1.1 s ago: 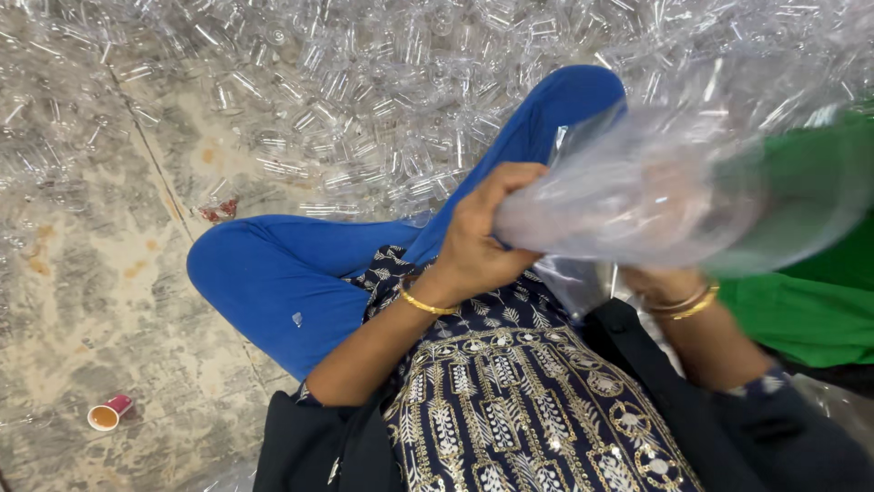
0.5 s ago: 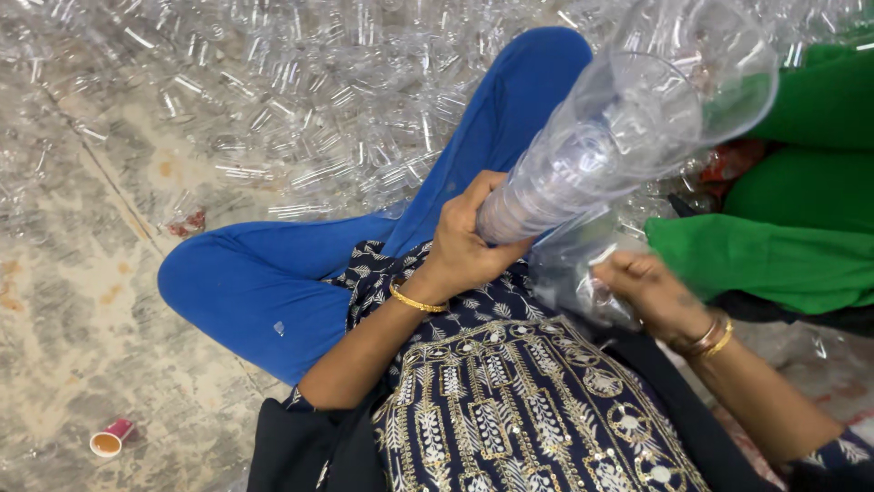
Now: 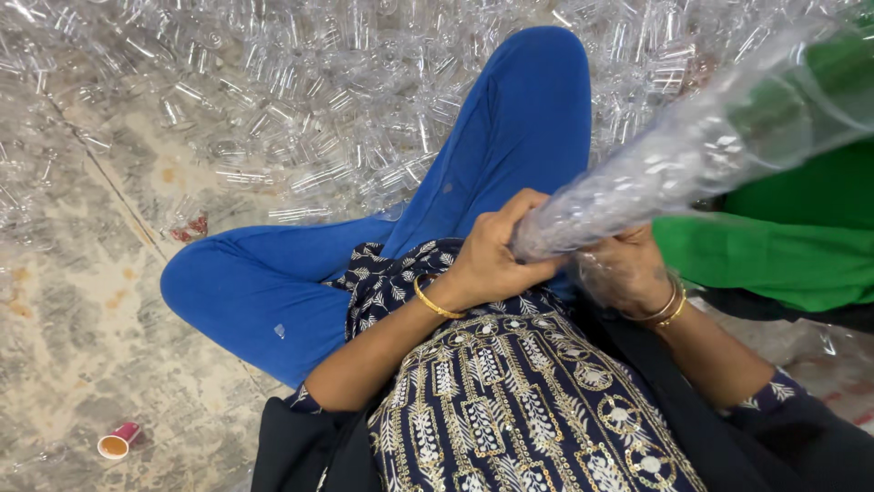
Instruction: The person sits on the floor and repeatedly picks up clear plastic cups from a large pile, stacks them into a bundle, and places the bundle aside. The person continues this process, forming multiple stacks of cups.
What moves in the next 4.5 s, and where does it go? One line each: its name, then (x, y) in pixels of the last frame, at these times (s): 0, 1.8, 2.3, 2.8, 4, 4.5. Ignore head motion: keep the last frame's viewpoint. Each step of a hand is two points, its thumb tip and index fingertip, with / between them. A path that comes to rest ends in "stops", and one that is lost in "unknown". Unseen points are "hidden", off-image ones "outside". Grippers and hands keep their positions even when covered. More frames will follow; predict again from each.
long stack of clear plastic cups: (669, 164) (234, 234) (386, 100) (122, 189) (327, 77) (393, 157)
clear plastic bag: (608, 273) hidden (605, 74) (512, 134) (342, 107) (347, 245)
left hand: (560, 259)/(553, 208) (456, 225)/(420, 193) (491, 214)/(465, 179) (408, 190)/(366, 169) (368, 211)/(343, 184) (432, 231)/(417, 221)

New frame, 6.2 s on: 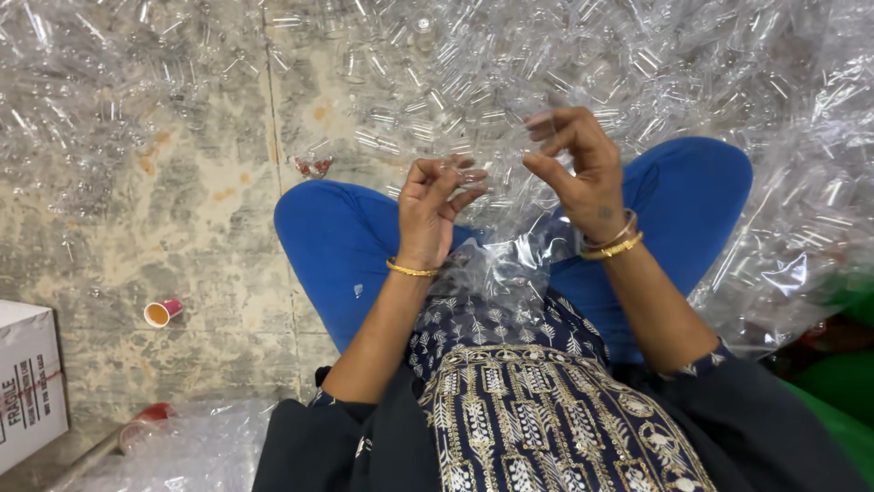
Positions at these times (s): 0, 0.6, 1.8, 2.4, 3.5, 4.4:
stack of clear plastic cups: (535, 126) (540, 172) (552, 190) (516, 189) (545, 180) (598, 177)
left hand: (442, 174)/(438, 176) (471, 179)/(463, 151) (387, 148)/(391, 135) (498, 200)/(498, 153) (505, 190)/(501, 142) (421, 139)/(420, 111)
right hand: (523, 161)/(542, 154) (541, 188)/(554, 152) (575, 162)/(530, 167) (535, 190)/(510, 197) (571, 153)/(523, 164) (637, 148)/(583, 149)

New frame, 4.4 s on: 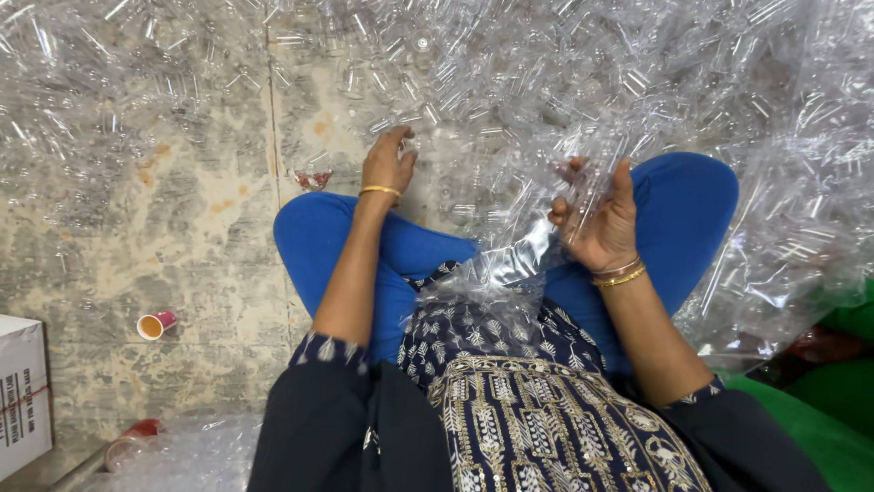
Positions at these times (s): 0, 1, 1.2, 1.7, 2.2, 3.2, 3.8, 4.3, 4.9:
long stack of clear plastic cups: (553, 176) (553, 176) (553, 176) (553, 176) (553, 176) (508, 175) (436, 232) (438, 207) (407, 239)
clear plastic bag: (505, 260) (505, 260) (505, 260) (505, 260) (512, 238) (447, 211) (369, 266) (377, 234) (349, 259)
stack of clear plastic cups: (591, 191) (540, 185) (541, 188) (457, 188) (442, 189) (470, 191) (418, 233) (423, 206) (389, 236)
left hand: (418, 154)/(417, 126) (462, 177)/(465, 120) (417, 151)/(429, 121) (399, 177)/(387, 128) (410, 249)/(397, 200) (455, 264)/(442, 234) (407, 309)/(405, 300) (425, 276)/(412, 247) (388, 289)/(376, 253)
right hand: (628, 164)/(576, 164) (572, 168)/(516, 182) (572, 169)/(513, 173) (511, 233)/(525, 189) (496, 312)/(477, 295) (408, 336)/(346, 295) (345, 435)/(249, 430) (358, 327)/(304, 285) (353, 389)/(279, 337)

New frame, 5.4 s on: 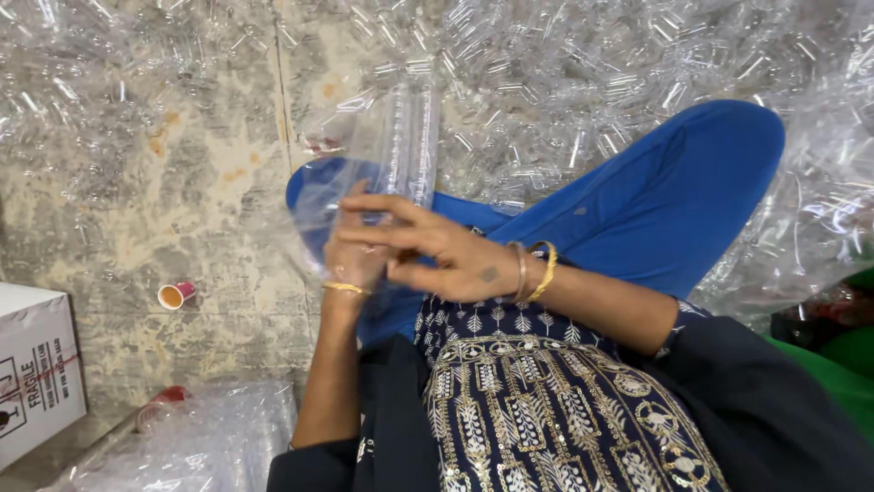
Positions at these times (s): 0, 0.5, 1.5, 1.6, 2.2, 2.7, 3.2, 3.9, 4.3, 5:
long stack of clear plastic cups: (425, 148) (411, 140) (436, 113) (442, 113) (474, 138) (487, 146) stops
clear plastic bag: (366, 178) (358, 205) (468, 219) (465, 215) (450, 224) (477, 227) stops
stack of clear plastic cups: (397, 148) (386, 141) (416, 103) (421, 102) (451, 127) (465, 149) stops
short stack of clear plastic cups: hidden hidden hidden hidden (628, 72) (663, 58) (562, 155) (626, 146) (595, 159) (637, 156)
left hand: (396, 234)/(365, 193) (321, 287)/(323, 273) (486, 147)/(429, 93) (493, 154)/(441, 89) (482, 200)/(462, 121) (500, 183)/(507, 161) (548, 173)/(539, 136) (556, 172)/(561, 132) (558, 163)/(598, 132) (509, 130)/(508, 111)
right hand: (411, 268)/(363, 236) (443, 185)/(428, 148) (545, 116)/(549, 47) (550, 112)/(561, 42) (589, 99)/(633, 24) (635, 71)/(675, 32) (567, 168)/(577, 130) (626, 163)/(638, 125) (585, 180)/(596, 140) (645, 146)/(629, 134)

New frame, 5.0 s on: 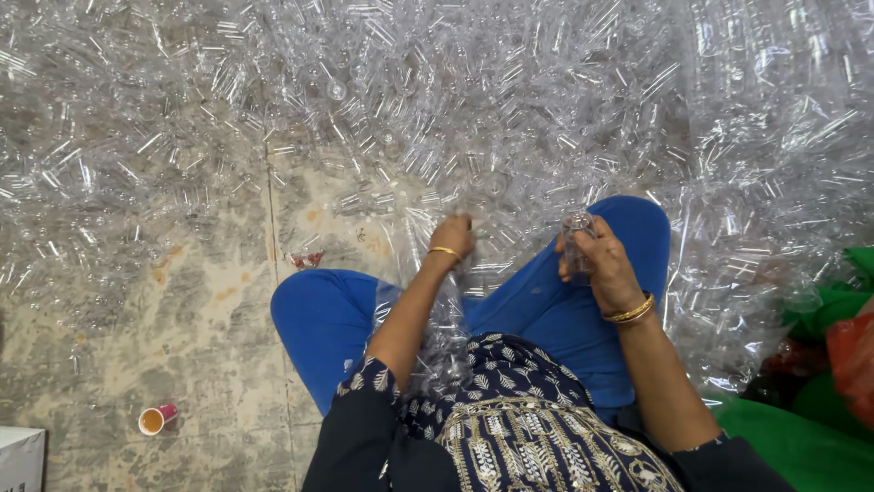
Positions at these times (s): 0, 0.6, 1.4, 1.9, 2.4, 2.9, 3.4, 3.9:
short stack of clear plastic cups: (578, 243) (557, 246) (586, 238) (532, 239) (572, 251) (589, 243) (588, 243) (607, 230)
left hand: (474, 233)/(472, 217) (493, 201)/(490, 202) (559, 286)/(551, 230) (493, 235)/(525, 213) (531, 239)/(524, 209) (507, 245)/(512, 215) (520, 249)/(520, 200) (533, 270)/(551, 210)
right hand: (581, 235)/(568, 226) (548, 245)/(550, 227) (607, 217)/(569, 211) (545, 261)/(549, 227) (583, 249)/(561, 235) (607, 239)/(578, 226) (616, 215)/(568, 220) (637, 221)/(584, 217)

